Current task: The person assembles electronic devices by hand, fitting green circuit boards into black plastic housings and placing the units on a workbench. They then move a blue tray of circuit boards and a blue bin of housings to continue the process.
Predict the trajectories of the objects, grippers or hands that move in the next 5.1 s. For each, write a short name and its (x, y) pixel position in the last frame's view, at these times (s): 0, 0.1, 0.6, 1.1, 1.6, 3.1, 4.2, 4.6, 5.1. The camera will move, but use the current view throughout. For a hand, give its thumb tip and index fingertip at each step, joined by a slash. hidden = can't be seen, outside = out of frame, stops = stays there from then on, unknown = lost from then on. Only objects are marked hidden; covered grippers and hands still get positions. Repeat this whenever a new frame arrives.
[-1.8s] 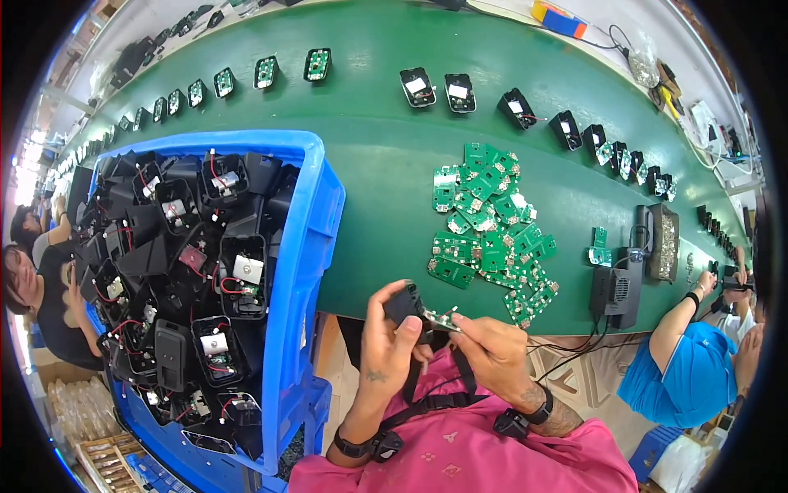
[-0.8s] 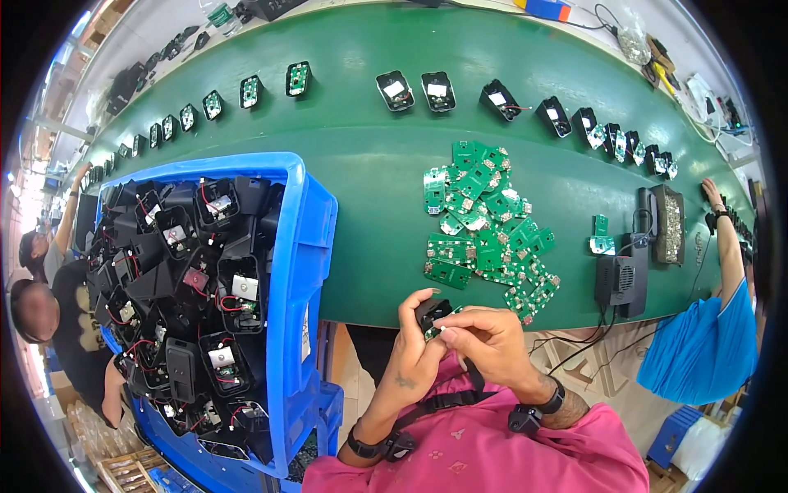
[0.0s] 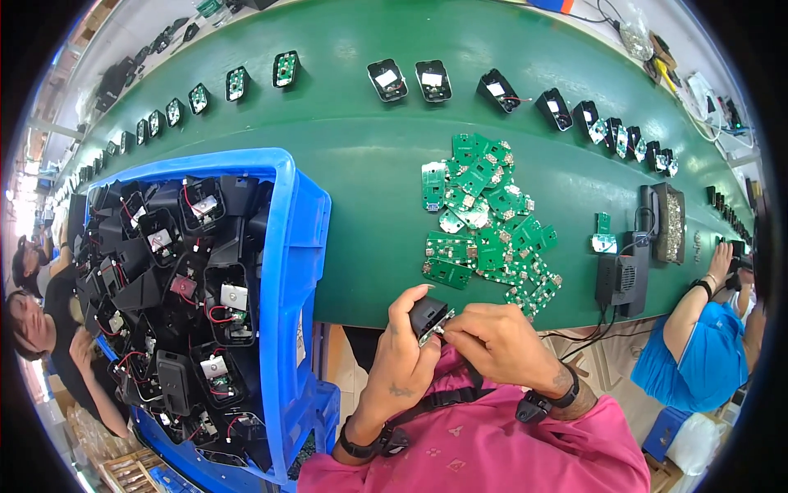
black plastic housing: (427, 316) (427, 315) (434, 319) (441, 309) (427, 310) (439, 291) (463, 293) (430, 295) (436, 286)
green circuit board: (437, 327) (437, 326) (442, 329) hidden hidden (447, 310) (467, 301) (431, 298) (439, 287)
left hand: (433, 334)/(416, 285) (434, 335)/(416, 287) (435, 342)/(423, 293) (442, 332)/(427, 288) (439, 323)/(426, 279) (443, 303)/(418, 262) (446, 314)/(440, 272) (428, 313)/(412, 278) (445, 298)/(430, 264)
right hand: (455, 339)/(451, 334) (455, 339)/(451, 334) (458, 342)/(455, 338) (453, 330)/(455, 331) (460, 307)/(466, 303) (459, 317)/(463, 312) (474, 296)/(483, 300) (440, 303)/(442, 272) (447, 286)/(436, 263)

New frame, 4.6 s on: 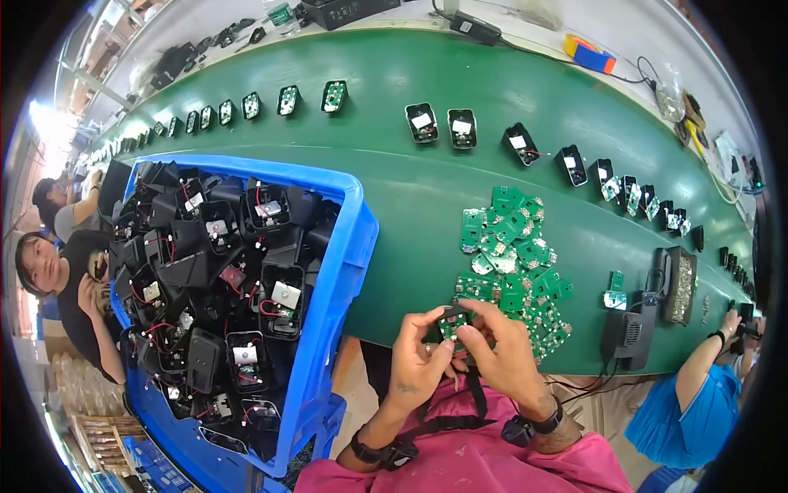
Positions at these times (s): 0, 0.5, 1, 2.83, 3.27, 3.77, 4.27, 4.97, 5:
black plastic housing: (452, 325) (441, 334) (417, 329) (431, 321) (437, 261) (374, 97) (362, 101) stops
green circuit board: (452, 328) (443, 334) (417, 330) (430, 321) (432, 261) (369, 99) (362, 100) stops
black plastic housing: (421, 122) (421, 122) (421, 122) (421, 122) (421, 122) (419, 124) (417, 125) (461, 327) (457, 329)
left hand: (447, 341)/(437, 308) (463, 330)/(454, 299) (428, 335)/(425, 306) (435, 318)/(439, 296) (447, 307)/(430, 278) (450, 303)/(442, 293) (449, 303)/(440, 293) (459, 321)/(449, 282) (459, 325)/(450, 287)
right hand: (459, 333)/(465, 307) (467, 319)/(460, 298) (448, 325)/(437, 302) (453, 346)/(453, 290) (465, 285)/(448, 226) (393, 120)/(389, 90) (428, 138)/(409, 99) (484, 356)/(451, 299) (480, 355)/(450, 299)

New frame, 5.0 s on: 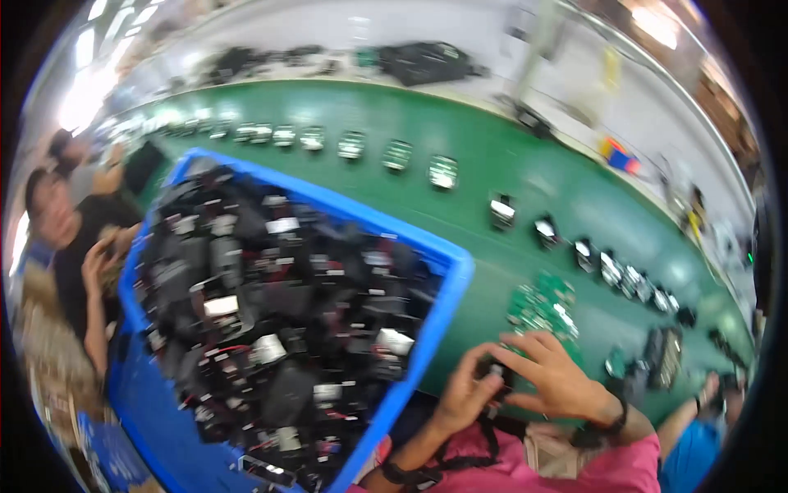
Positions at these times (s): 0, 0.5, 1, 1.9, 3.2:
black plastic housing: (494, 376) (461, 388) (455, 385) (468, 368) (485, 377)
green circuit board: hidden (507, 366) (511, 365) (501, 376) (496, 385)
left hand: (493, 374)/(486, 342) (467, 389)/(457, 369) (459, 383)/(449, 367) (471, 365)/(464, 356) (486, 392)/(478, 355)
right hand: (512, 397)/(499, 349) (509, 388)/(510, 375) (513, 379)/(516, 364) (505, 380)/(511, 375) (502, 392)/(494, 391)

